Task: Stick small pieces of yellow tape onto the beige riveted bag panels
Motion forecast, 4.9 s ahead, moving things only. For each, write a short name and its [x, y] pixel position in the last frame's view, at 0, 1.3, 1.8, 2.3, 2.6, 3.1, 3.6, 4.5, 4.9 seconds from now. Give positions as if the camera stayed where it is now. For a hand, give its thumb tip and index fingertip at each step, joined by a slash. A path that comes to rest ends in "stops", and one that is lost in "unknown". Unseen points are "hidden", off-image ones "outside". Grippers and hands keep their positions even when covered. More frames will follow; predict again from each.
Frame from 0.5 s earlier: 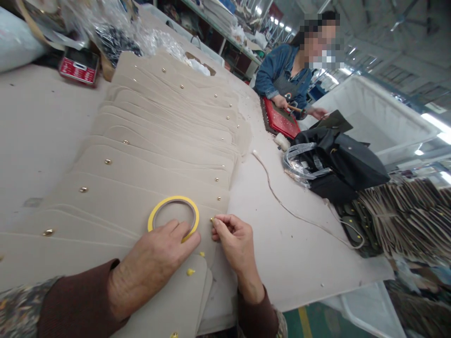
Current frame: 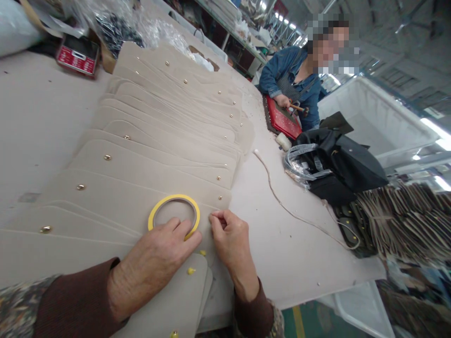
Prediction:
yellow tape roll: [174, 218] [174, 224] [176, 226] [182, 212] [174, 207] [173, 213] [173, 214] [178, 214] [182, 221]
left hand: [178, 238]/[189, 246] [190, 239]/[207, 224] [187, 241]/[197, 238] [193, 229]/[197, 239] [184, 224]/[188, 234] [180, 231]/[186, 243] [180, 231]/[187, 244] [191, 235]/[208, 226] [197, 245]/[211, 225]
right hand: [213, 217]/[207, 220] [212, 234]/[206, 232] [207, 241]/[195, 248] [221, 217]/[218, 219] [219, 212]/[218, 216] [209, 236]/[205, 243] [213, 234]/[215, 226] [207, 238]/[202, 246] [209, 239]/[198, 244]

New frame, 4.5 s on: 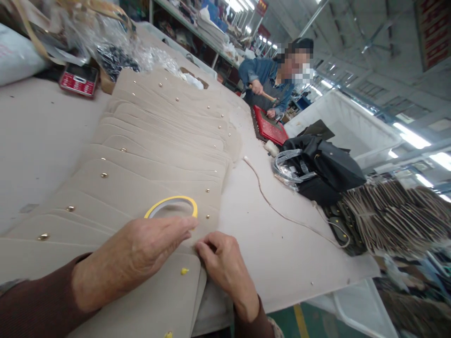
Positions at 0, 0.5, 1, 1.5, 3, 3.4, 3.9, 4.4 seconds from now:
yellow tape roll: [171, 216] [175, 222] [170, 219] [179, 216] [170, 208] [168, 222] [166, 219] [171, 198]
left hand: [183, 234]/[198, 226] [189, 243]/[202, 226] [181, 228]/[186, 242] [186, 233]/[194, 242] [175, 225]/[188, 234] [183, 236]/[197, 214] [176, 232]/[184, 244] [178, 211]/[184, 219]
right hand: [200, 242]/[196, 249] [200, 239]/[190, 244] [203, 231]/[196, 236] [211, 215]/[210, 223] [204, 229]/[199, 234] [199, 231]/[188, 231] [201, 233]/[192, 240] [211, 209]/[208, 212]

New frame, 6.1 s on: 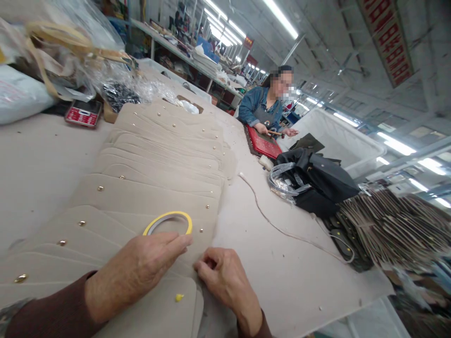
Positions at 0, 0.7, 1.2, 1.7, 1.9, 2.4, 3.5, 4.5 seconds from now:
yellow tape roll: [168, 231] [168, 241] [167, 232] [166, 234] [166, 234] [165, 232] [173, 237] [168, 229]
left hand: [177, 244]/[192, 244] [175, 252]/[184, 266] [172, 248]/[182, 259] [169, 255]/[180, 261] [172, 255]/[179, 261] [171, 247]/[180, 257] [184, 251]/[186, 266] [176, 247]/[180, 257]
right hand: [201, 262]/[198, 273] [200, 260]/[188, 268] [206, 231]/[203, 236] [203, 231]/[201, 228] [207, 234]/[205, 238] [203, 235]/[198, 238] [199, 248]/[195, 254] [205, 247]/[201, 254]

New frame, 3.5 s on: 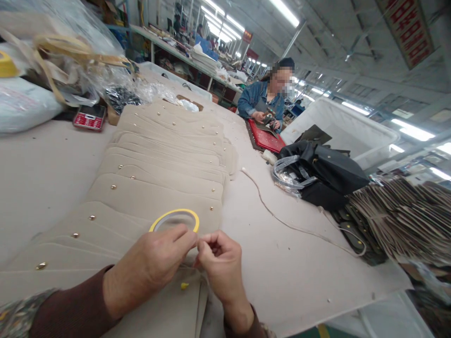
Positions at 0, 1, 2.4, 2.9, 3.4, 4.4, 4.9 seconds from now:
yellow tape roll: [175, 229] [172, 224] [173, 221] [178, 230] [183, 226] [176, 223] [176, 221]
left hand: [186, 242]/[189, 256] [180, 240]/[185, 249] [186, 235]/[196, 234] [188, 242]/[201, 233] [191, 236]/[197, 251] [181, 238]/[189, 245] [179, 235]/[190, 242]
right hand: [201, 240]/[197, 246] [208, 240]/[205, 246] [207, 252]/[204, 261] [201, 244]/[192, 251] [207, 229]/[207, 237] [216, 222]/[217, 222] [214, 217]/[211, 222]

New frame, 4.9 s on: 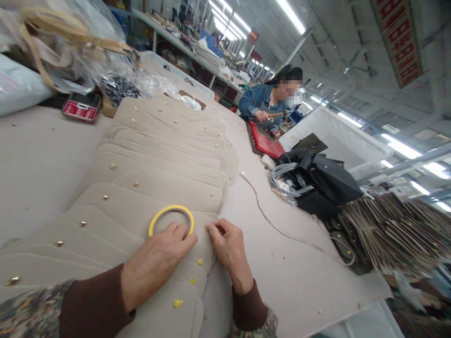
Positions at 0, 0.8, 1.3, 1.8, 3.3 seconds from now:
yellow tape roll: [171, 226] [158, 207] [159, 210] [149, 220] [154, 227]
stack of beige riveted bag panels: [114, 302] [132, 267] [131, 271] [122, 278] outside
left hand: [174, 242]/[185, 250] [171, 220]/[172, 227] [173, 223]/[176, 230] [166, 234]/[167, 247] [153, 253]/[160, 256]
right hand: [212, 224]/[208, 228] [209, 229]/[202, 225] [195, 255]/[196, 253] [174, 260]/[181, 242] [177, 221]/[182, 210]

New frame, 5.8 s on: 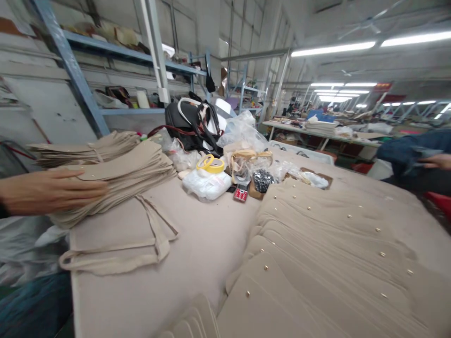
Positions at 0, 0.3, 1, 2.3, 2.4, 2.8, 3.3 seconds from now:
right hand: [269, 323]/[261, 315] outside outside unknown

